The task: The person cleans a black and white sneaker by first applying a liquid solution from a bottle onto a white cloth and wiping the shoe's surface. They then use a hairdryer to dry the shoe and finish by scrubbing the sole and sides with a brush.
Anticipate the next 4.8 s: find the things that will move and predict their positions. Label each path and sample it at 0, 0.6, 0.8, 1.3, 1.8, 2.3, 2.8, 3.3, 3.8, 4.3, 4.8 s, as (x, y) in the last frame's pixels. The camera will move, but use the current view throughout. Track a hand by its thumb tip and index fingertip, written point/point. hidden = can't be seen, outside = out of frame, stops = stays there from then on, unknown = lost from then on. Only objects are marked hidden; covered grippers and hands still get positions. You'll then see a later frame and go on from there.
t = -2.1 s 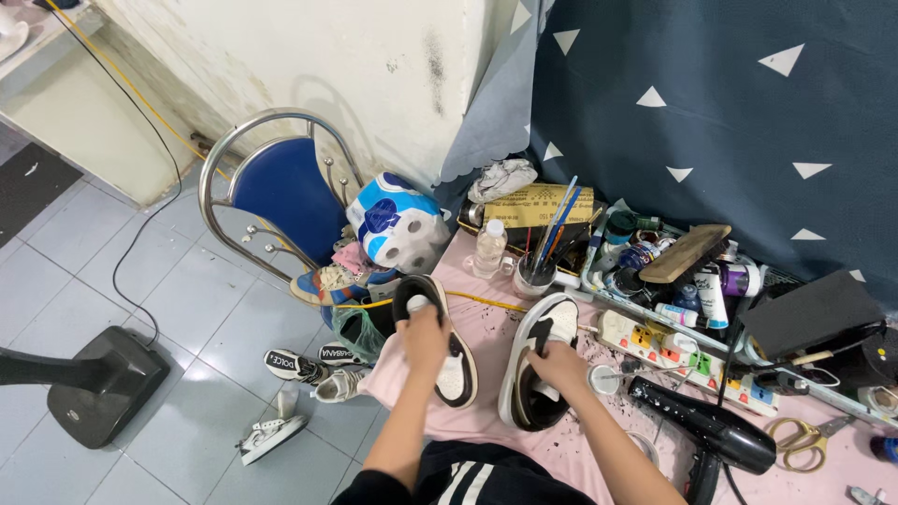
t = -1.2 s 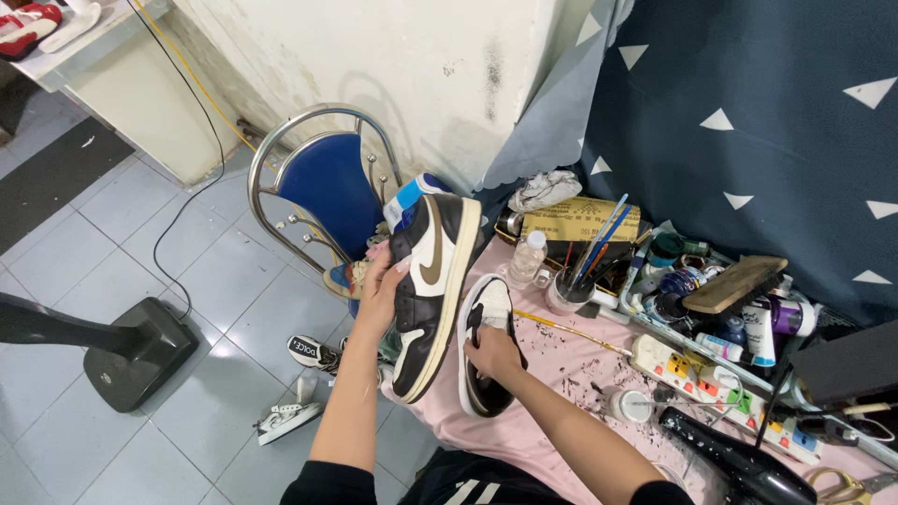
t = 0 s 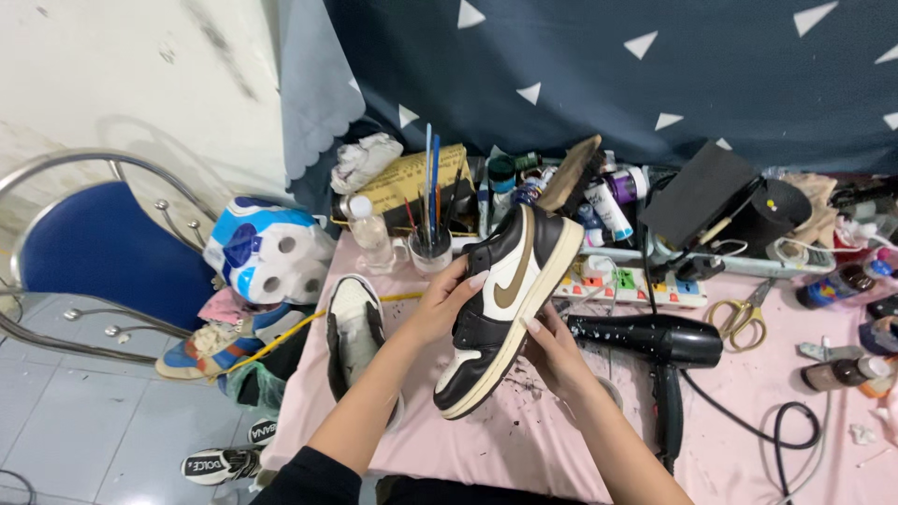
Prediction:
black and white sneaker with brown swoosh: (505, 306) (564, 330) (557, 336) (487, 358) (477, 349) (502, 362) (541, 387) (535, 387) (538, 389) (550, 410) (554, 423)
roll of masking tape: (606, 394) (606, 394) (606, 394) (606, 394) (606, 394) (606, 394) (606, 394) (606, 394) (606, 394) (639, 475) outside
small jar of white paint: hidden hidden hidden hidden (576, 349) (577, 329) stops
left hand: (479, 280)/(491, 262) (495, 327)/(472, 298) (478, 334)/(458, 319) (406, 347)/(437, 313) (404, 352)/(415, 316) (436, 332)/(457, 309) (515, 313)/(500, 303) (512, 324)/(494, 310) (518, 331)/(502, 302) (547, 347)/(530, 309) (603, 428)/(595, 384)
right hand: (530, 320)/(525, 293) (543, 345)/(566, 320) (544, 356)/(559, 336) (582, 420)/(601, 362) (560, 369)/(599, 336) (580, 350)/(615, 317) (551, 419)/(568, 386) (535, 418)/(561, 394) (551, 406)/(560, 390) (605, 440)/(614, 433) (612, 429)/(616, 416)

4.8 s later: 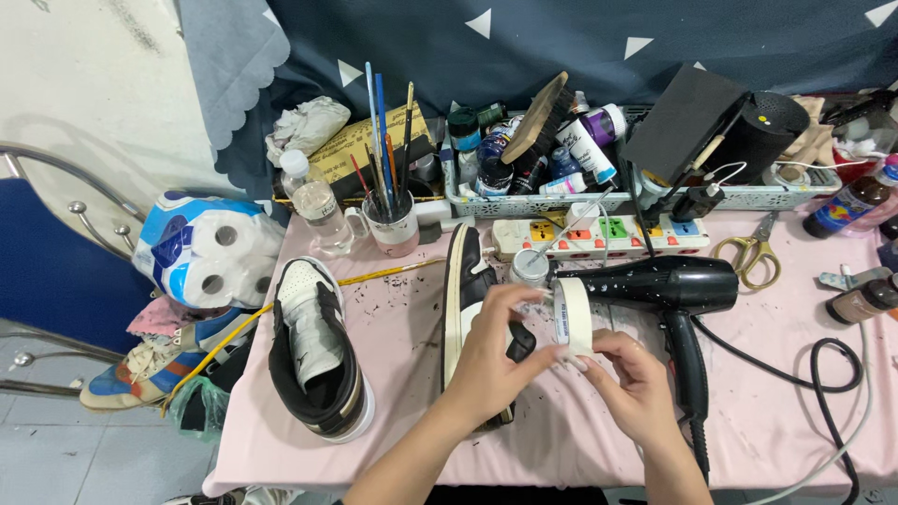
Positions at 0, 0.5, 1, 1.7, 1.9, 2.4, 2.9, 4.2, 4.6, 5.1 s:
black and white sneaker with brown swoosh: (474, 320) (474, 320) (474, 320) (483, 347) (483, 338) (479, 359) (484, 362) stops
roll of masking tape: (571, 317) (546, 329) (581, 335) (637, 363) (648, 365) (642, 350) (640, 343) (619, 355) stops
small white sponge pad: (457, 223) (457, 223) (457, 223) (457, 223) (457, 223) (457, 223) (457, 223) (494, 249) (477, 296) (419, 304)
left hand: (558, 348)/(538, 297) (544, 359)/(556, 348) (497, 324)/(491, 281) (542, 365)/(530, 331) (540, 325)/(512, 308) (556, 339)/(522, 346) (553, 386)/(536, 369) (486, 257)/(496, 250) (471, 311)/(467, 278) (410, 322)/(412, 295)
right hand: (583, 366)/(585, 349) (552, 368)/(559, 325) (617, 338)/(610, 330) (653, 347)/(643, 338) (650, 351)/(653, 332) (596, 345)/(599, 328) (594, 340)/(597, 326) (583, 336)/(577, 311) (504, 309)/(497, 283) (453, 301)/(448, 294)

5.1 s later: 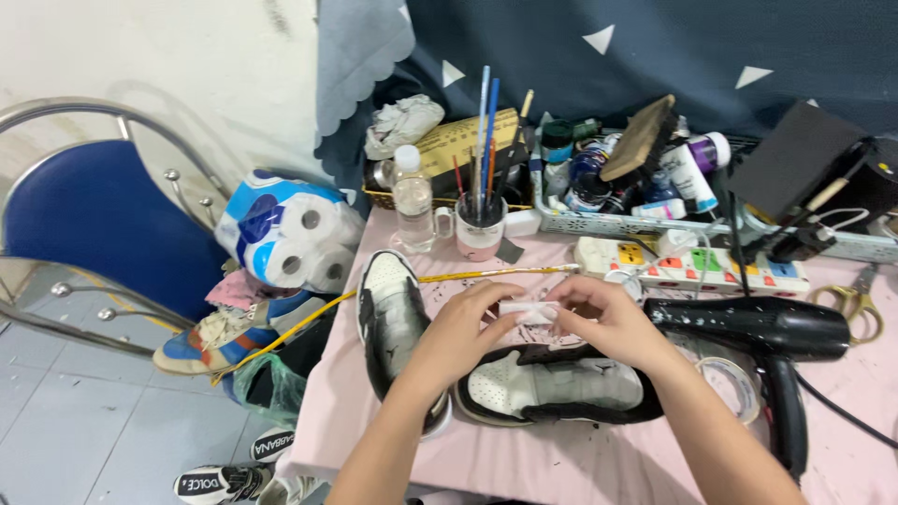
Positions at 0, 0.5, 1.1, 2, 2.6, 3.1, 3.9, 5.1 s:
clear plastic bottle with label: (413, 201) (412, 198) (461, 222) (578, 348) (561, 312) (532, 287) (597, 291) (584, 274)
white bottle cap: (407, 157) (405, 158) (468, 177) (665, 289) (709, 335) hidden hidden (570, 295)
small white sponge pad: (529, 311) (395, 228) (420, 209) (607, 264) (548, 232) (493, 243) (505, 283) (516, 266)
left hand: (519, 328)/(519, 302) (389, 225)/(411, 227) (492, 226)/(427, 199) (587, 342)/(622, 274) (586, 311)/(573, 230) (559, 293)/(518, 238) (485, 276)/(514, 266) (502, 258)/(513, 242)
right hand: (556, 313)/(548, 306) (403, 169)/(398, 135) (452, 179)/(475, 160) (690, 321)/(667, 287) (711, 348)/(707, 327) (560, 313)/(559, 288) (601, 353)/(608, 258) (611, 317)/(582, 240)

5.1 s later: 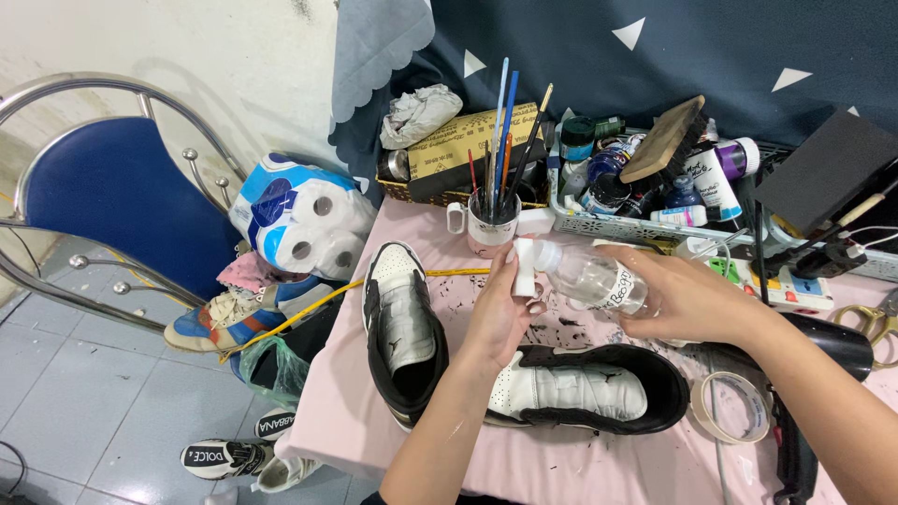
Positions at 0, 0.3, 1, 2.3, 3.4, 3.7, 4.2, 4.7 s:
clear plastic bottle with label: (595, 279) (597, 276) (599, 273) (601, 271) (601, 266) (602, 267) (600, 266) (600, 248)
right hand: (619, 326)/(595, 244) (622, 322)/(597, 241) (624, 318)/(597, 236) (640, 318)/(598, 234) (625, 313)/(599, 230) (632, 312)/(600, 229) (627, 312)/(595, 230) (600, 292)/(596, 225)

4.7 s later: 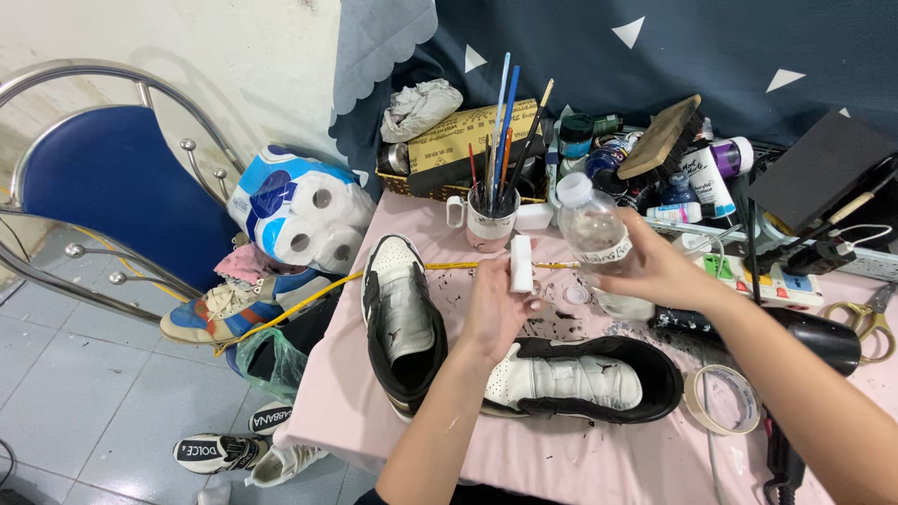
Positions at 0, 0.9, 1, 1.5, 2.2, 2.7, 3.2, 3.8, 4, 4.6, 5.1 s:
clear plastic bottle with label: (599, 241) (544, 264) (544, 264) (547, 262) (549, 263) (543, 269) (543, 267) (539, 272) (546, 277) (550, 277) (551, 263)
white bottle cap: (577, 295) (573, 284) (572, 283) (571, 279) (569, 222) (564, 235) (563, 230) (556, 227) (557, 236) (555, 228) (515, 200)
small white sponge pad: (521, 264) (495, 256) (491, 255) (511, 245) (511, 248) (510, 249) (506, 246) (499, 243) (505, 253) (509, 253) (525, 248)
left hand: (502, 259)/(531, 250) (507, 281)/(511, 254) (511, 281)/(509, 242) (565, 269)/(534, 225) (565, 269)/(529, 229) (563, 271)/(526, 231) (558, 269)/(525, 231) (542, 265)/(517, 225) (550, 271)/(517, 231) (552, 274)/(527, 232) (578, 263)/(533, 226)
right hand: (599, 286)/(596, 219) (577, 301)/(566, 241) (595, 306)/(576, 258) (577, 307)/(571, 284) (585, 242)/(563, 214) (579, 247)/(547, 233) (574, 245)/(551, 226) (548, 247)/(564, 220) (544, 244)/(562, 222) (550, 240)/(570, 225) (545, 207)/(571, 231)

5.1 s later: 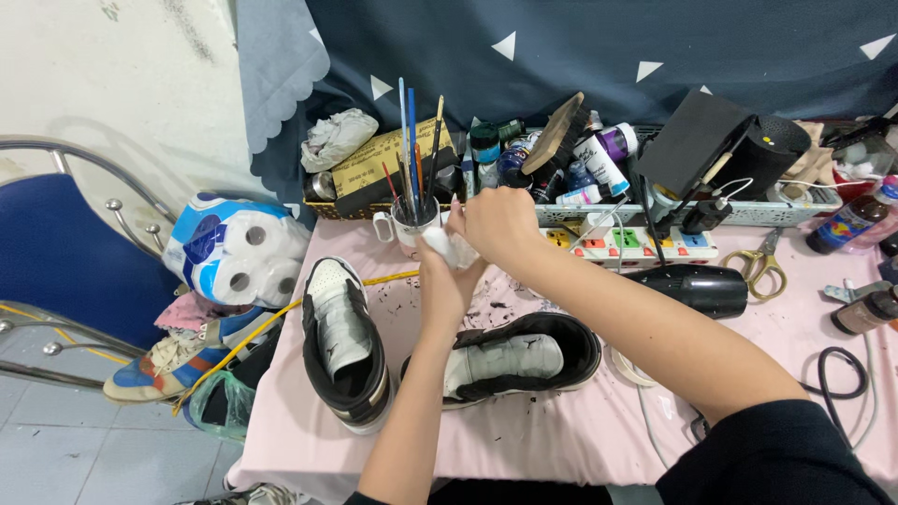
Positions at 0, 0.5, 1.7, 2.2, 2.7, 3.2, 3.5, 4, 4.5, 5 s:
black and white sneaker with brown swoosh: (505, 361) (505, 361) (505, 361) (503, 368) (507, 345) (470, 348) stops
clear plastic bottle with label: (466, 255) (392, 232) (349, 218) stops
white bottle cap: (419, 204) (377, 184) (334, 178) stops
small white sponge pad: (441, 245) (346, 207) (458, 272) (563, 303) (643, 315) (548, 303) (515, 294) (531, 268) (532, 284) (533, 299)
left hand: (489, 251)/(445, 224) (403, 212)/(332, 188) (475, 303)/(473, 273) (562, 360)/(544, 295) (547, 356)/(533, 339) (465, 275)/(456, 275) (463, 284)/(449, 281) (483, 288)/(471, 286) stops
right hand: (454, 206)/(484, 224) (453, 198)/(486, 226) (508, 277)/(487, 253) (581, 303)/(564, 280) (665, 313)/(635, 297) (556, 320)/(557, 294) (504, 300)/(507, 280) (540, 290)/(537, 274) (531, 317)/(530, 306) (542, 306)/(544, 294)

